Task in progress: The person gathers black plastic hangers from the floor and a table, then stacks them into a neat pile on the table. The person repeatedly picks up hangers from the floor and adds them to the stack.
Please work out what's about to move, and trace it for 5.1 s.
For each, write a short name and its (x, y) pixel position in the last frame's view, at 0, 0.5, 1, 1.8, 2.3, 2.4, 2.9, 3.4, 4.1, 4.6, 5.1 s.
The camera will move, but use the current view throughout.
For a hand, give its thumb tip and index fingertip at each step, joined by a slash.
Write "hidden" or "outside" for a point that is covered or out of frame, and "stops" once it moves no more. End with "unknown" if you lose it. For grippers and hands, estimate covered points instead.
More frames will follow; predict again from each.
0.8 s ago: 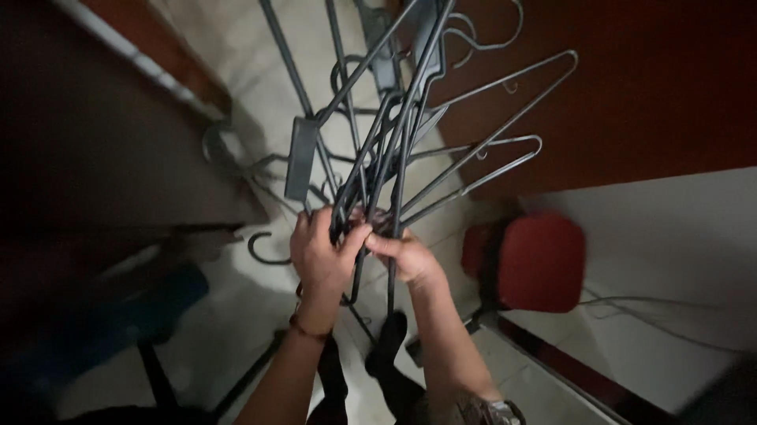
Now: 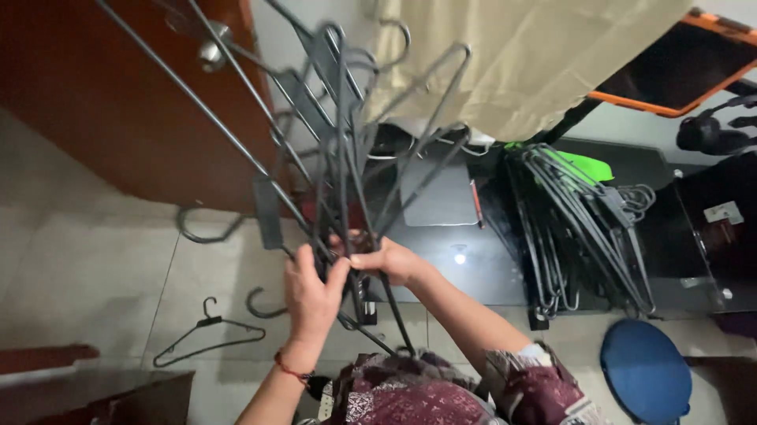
bunch of black plastic hangers: (337, 177) (436, 220) (456, 218) (457, 194) stops
black plastic hanger: (209, 334) (209, 334) (209, 334) (209, 334) (209, 334) (209, 334) (209, 334) (209, 308) (197, 296) outside outside
left hand: (348, 263)/(314, 252) (459, 284)/(429, 266) (477, 248)/(453, 239) (407, 247)/(402, 248) (287, 354)/(291, 358) (281, 358)/(285, 361) (278, 349)/(266, 356) (264, 332)/(255, 343) (272, 329)/(275, 329) (193, 271)/(192, 258) (373, 239)/(380, 200)
right hand: (346, 259)/(338, 240) (458, 272)/(449, 266) (478, 238)/(477, 241) (428, 229)/(428, 209) (320, 315)/(314, 307) (306, 318)/(305, 312) (277, 315)/(279, 313) (269, 311)/(269, 308) (276, 315)/(281, 314) (250, 261)/(246, 257) (466, 253)/(462, 251)

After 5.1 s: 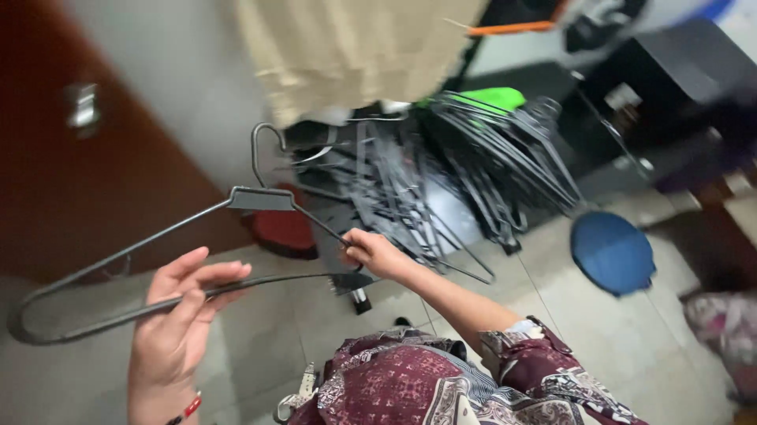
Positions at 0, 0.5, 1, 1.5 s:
black plastic hanger: (237, 242) (715, 109) (700, 75) (579, 135)
left hand: (195, 290)/(206, 254) (483, 216)/(483, 212) (584, 175)/(577, 174) (463, 230)/(464, 221)
right hand: (349, 252)/(345, 252) (485, 166)/(468, 157) (589, 182)/(589, 154) (572, 188)/(575, 174)

